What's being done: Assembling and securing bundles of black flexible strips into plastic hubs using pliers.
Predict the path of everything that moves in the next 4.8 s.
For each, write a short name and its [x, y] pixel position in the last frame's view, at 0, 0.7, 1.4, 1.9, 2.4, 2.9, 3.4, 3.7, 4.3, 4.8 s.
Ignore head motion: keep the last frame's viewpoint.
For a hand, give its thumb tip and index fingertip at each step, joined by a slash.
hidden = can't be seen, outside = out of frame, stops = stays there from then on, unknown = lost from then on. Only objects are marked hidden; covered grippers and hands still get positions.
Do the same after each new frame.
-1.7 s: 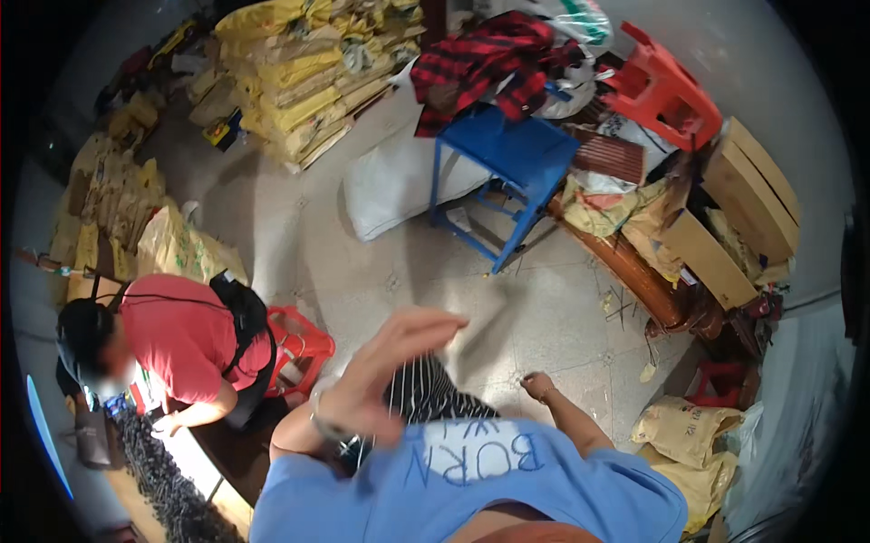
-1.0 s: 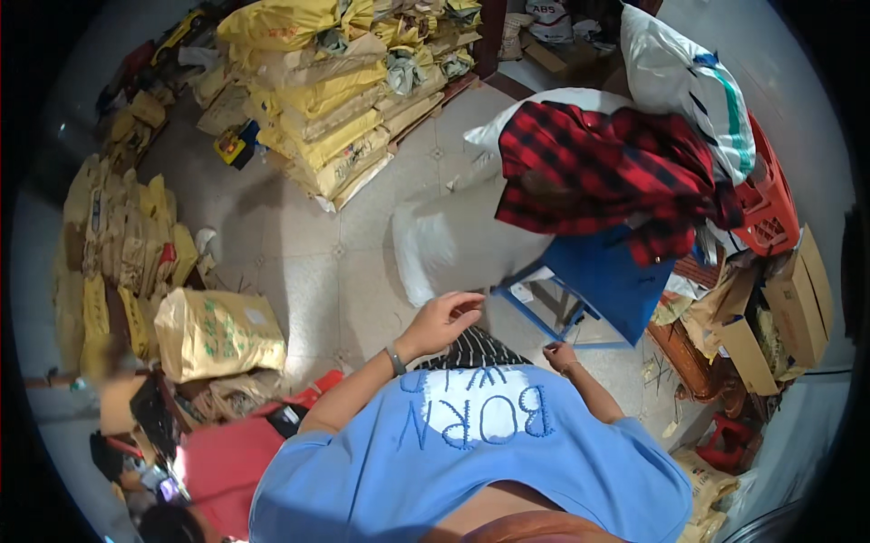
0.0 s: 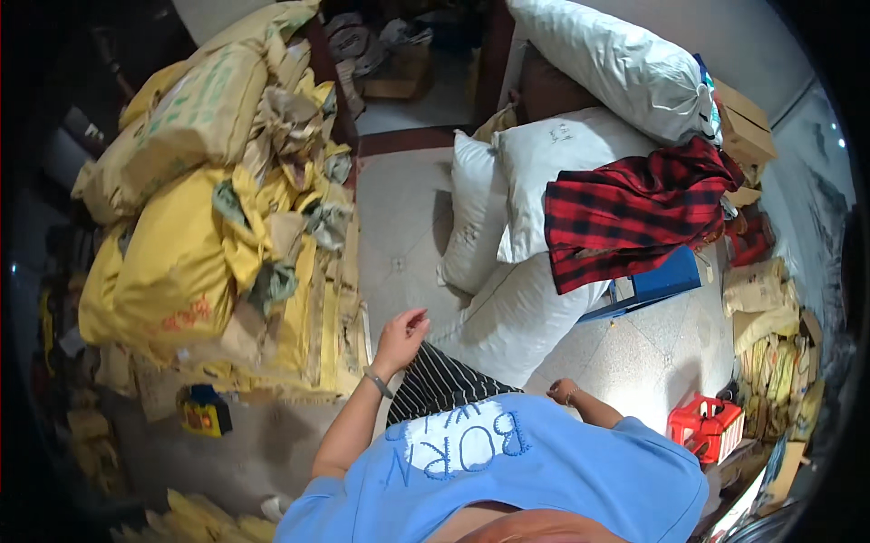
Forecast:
red plastic stool with slatted seat: [704, 428] [704, 428] [704, 428] [704, 428] [704, 428] [704, 428] [704, 428] [704, 428] [704, 428] [719, 438]
left hand: [425, 326]/[424, 313] [462, 40]/[467, 27] [550, 20]/[559, 22] outside [499, 280]/[500, 300] [540, 375]/[532, 370] [643, 450]/[641, 449] [660, 390]/[657, 385] [725, 373]/[722, 370] [732, 428]/[729, 424]
right hand: [547, 393]/[552, 395] [508, 306]/[509, 310] [414, 271]/[405, 276] [385, 274]/[381, 280] [404, 377]/[402, 378] [401, 426]/[397, 422] [559, 500]/[553, 499] [638, 481]/[633, 481] [654, 472]/[647, 473] [706, 501]/[702, 502]

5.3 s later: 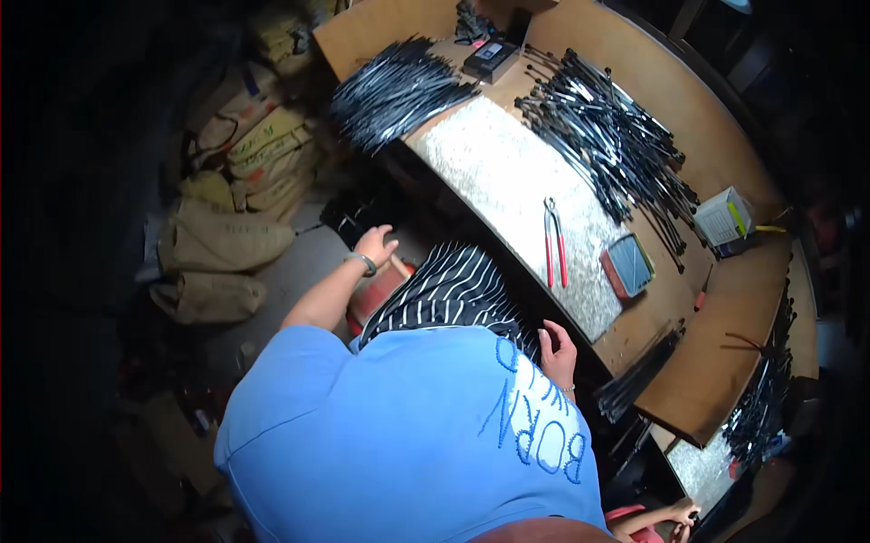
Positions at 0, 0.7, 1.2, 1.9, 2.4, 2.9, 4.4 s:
red-handled pliers: [555, 242] [588, 253] [595, 275] [588, 282] [588, 274] stops
bundle of black strips: hidden [384, 65] [412, 63] [433, 66] [550, 151] [506, 204] [544, 168]
left hand: [392, 244]/[388, 231] [403, 72]/[390, 62] [400, 69]/[400, 65] [449, 37]/[452, 36] [527, 187]/[536, 187] [472, 226]/[467, 237] [532, 119]/[537, 127]
right hand: [540, 337]/[543, 326] [582, 272]/[588, 274] [585, 290]/[594, 287] [563, 245]/[591, 249] [527, 133]/[562, 135] [519, 188]/[546, 191] [516, 252]/[518, 238]

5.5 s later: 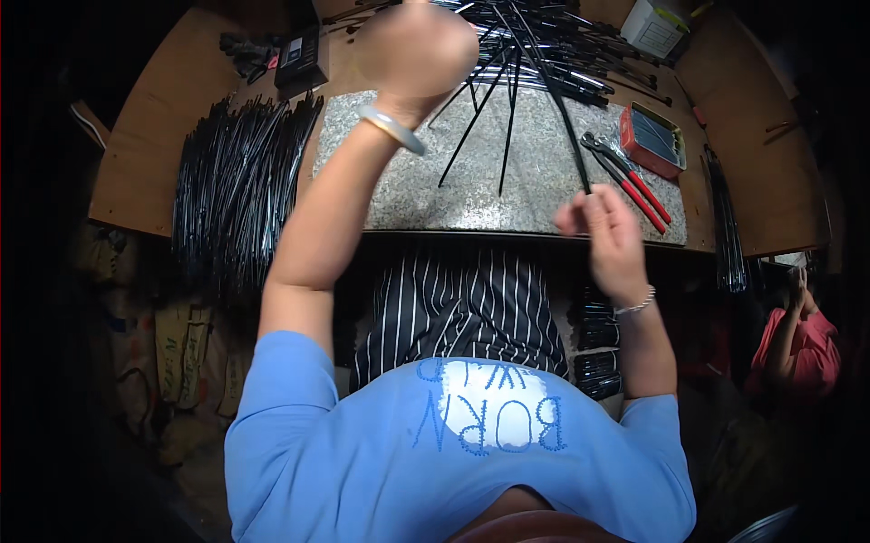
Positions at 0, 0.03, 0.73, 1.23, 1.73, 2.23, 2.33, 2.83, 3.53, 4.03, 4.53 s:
bundle of black strips: [537, 75] [533, 74] [485, 89] [427, 85] [461, 121] [557, 85] [533, 87] [503, 73] [467, 98] [517, 121] [546, 122]
small bunch of black strips: hidden hidden hidden hidden hidden hidden hidden [268, 105] [420, 76] [466, 74] [502, 86]
left hand: [442, 28]/outside [457, 28]/outside [466, 14]/outside [390, 3]/outside [457, 50]/outside [484, 141]/[441, 91] [403, 121]/[395, 96] [264, 136]/[257, 140] [430, 109]/[435, 95] [492, 81]/[493, 98] [514, 102]/[514, 140]
right hand: [580, 198]/[567, 194] [570, 196]/[555, 193] [568, 242]/[543, 236] [611, 235]/[609, 227] [540, 258]/[519, 238] [579, 169]/[546, 136] [572, 163]/[530, 135] [522, 126]/[491, 100] [480, 157]/[457, 140] [529, 190]/[505, 178] [552, 176]/[537, 190]

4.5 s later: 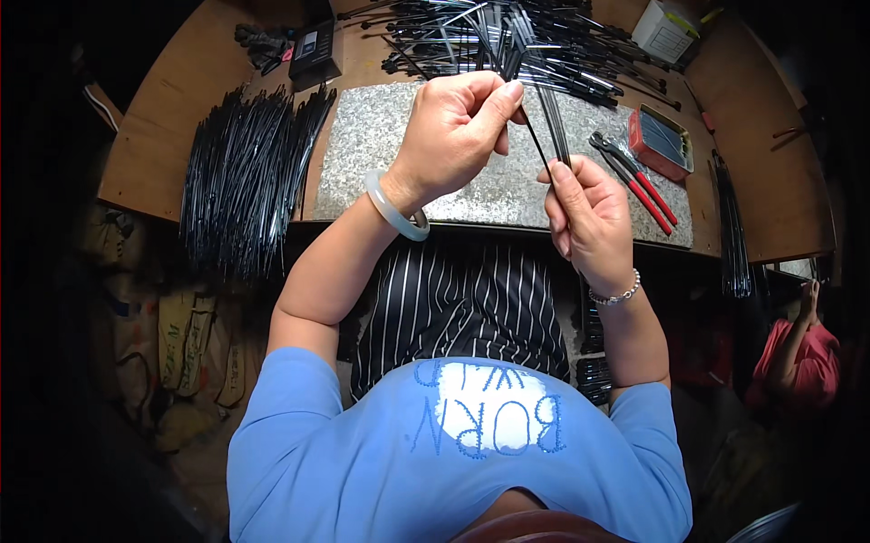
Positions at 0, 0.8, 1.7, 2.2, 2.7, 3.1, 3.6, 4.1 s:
bundle of black strips: [551, 115] [585, 102] [533, 175] [526, 172] stops
small bunch of black strips: [507, 79] [516, 98] hidden hidden hidden hidden hidden hidden
thin metal wire: hidden hidden hidden hidden hidden [659, 137] [571, 175] [565, 173]
left hand: [518, 94]/[518, 132] [510, 82]/[512, 110] [553, 151]/[554, 152] [533, 166]/[543, 145] [524, 185]/[563, 185] stops
right hand: [555, 169]/[540, 183] [584, 142]/[565, 161] [548, 263]/[551, 264] [517, 167]/[513, 159] [602, 150]/[598, 139] [662, 137]/[663, 136] [585, 190]/[574, 178] [581, 186]/[570, 174]

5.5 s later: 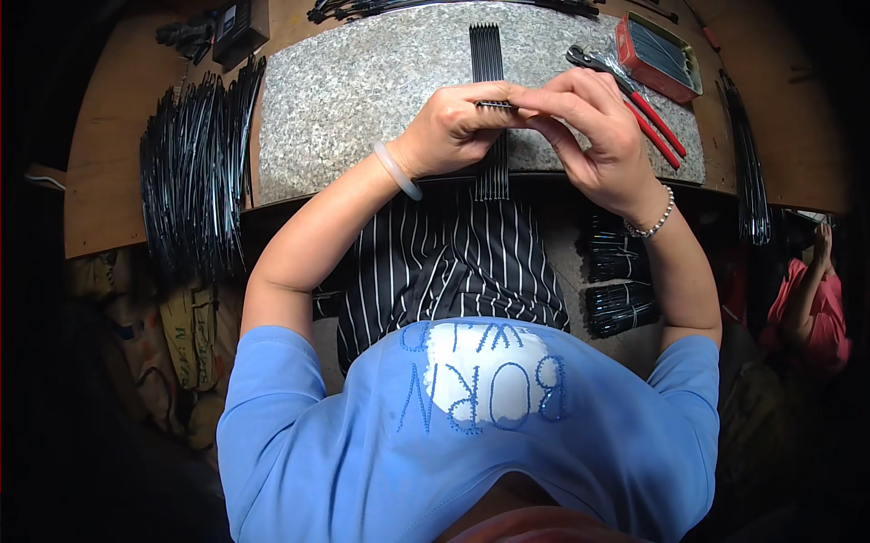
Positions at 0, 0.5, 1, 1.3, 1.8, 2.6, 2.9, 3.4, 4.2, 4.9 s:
bundle of black strips: [489, 111] [490, 110] [490, 112] [495, 119] [486, 151] [424, 233] [420, 230] [419, 230] [421, 242] [572, 202]
thin metal wire: [514, 107] [505, 106] [500, 107] [495, 147] [540, 220] [334, 323] [328, 319] [325, 318] [320, 329] [607, 176]
thin metal wire: hidden hidden hidden hidden [657, 56] [531, 149] [527, 147] [524, 148] [517, 161] [508, 207]
left hand: [492, 130]/[540, 127] [510, 133]/[531, 127] [503, 144]/[526, 133] [497, 148]/[512, 97] [458, 244]/[532, 155] [428, 307]/[453, 246] [419, 305]/[446, 238] [416, 308]/[442, 242] [425, 314]/[449, 255] [319, 19]/[323, 12]
right hand: [543, 115]/[518, 98] [550, 123]/[512, 97] [530, 130]/[507, 103] [536, 156]/[521, 140] [664, 56]/[667, 55] [554, 172]/[545, 155] [551, 169]/[544, 152] [548, 170]/[540, 154] [546, 200]/[536, 156] [527, 216]/[513, 205]

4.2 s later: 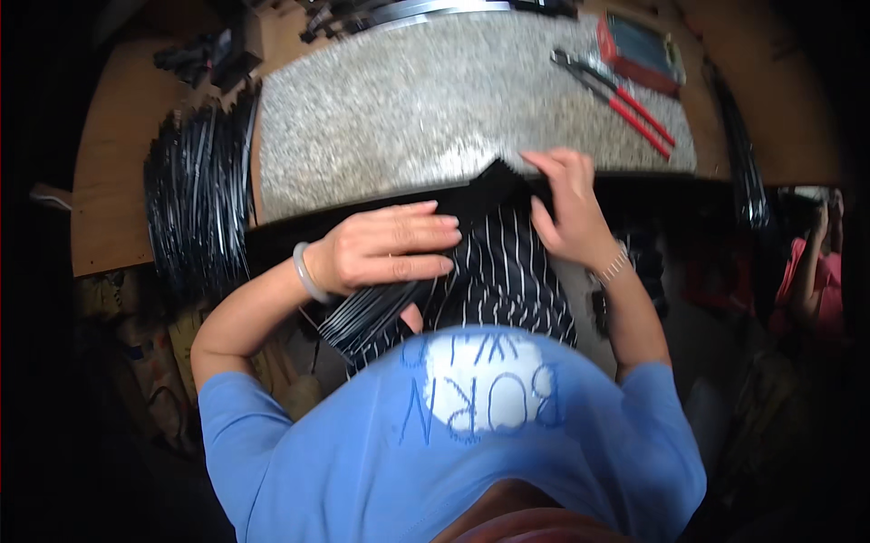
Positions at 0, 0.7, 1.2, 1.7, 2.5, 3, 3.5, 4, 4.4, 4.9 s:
bundle of black strips: [421, 251] [566, 203] [562, 131] [517, 139] [479, 125] [478, 137] [487, 134] [490, 127] stops
thin metal wire: [326, 339] [599, 174] [536, 71] [466, 65] [402, 55] [453, 68] [490, 64] [509, 63] [489, 74] [485, 68]
thin metal wire: [510, 166] [504, 211] [498, 245] [472, 272] hidden hidden hidden hidden hidden hidden
dark rod with black plastic hub: hidden [365, 23] [232, 104] [373, 164] [405, 170] [440, 161] [457, 161] stops
left hand: [429, 320]/[449, 261] [312, 39]/[315, 33] unknown
right hand: [542, 204]/[528, 161] [523, 219]/[509, 209] [537, 158]/[517, 153] [492, 181]/[465, 174] [458, 168]/[445, 172] [453, 162]/[448, 134] [466, 153]/[458, 124] [472, 145]/[481, 137] [471, 149]/[479, 152] [471, 146]/[472, 139]

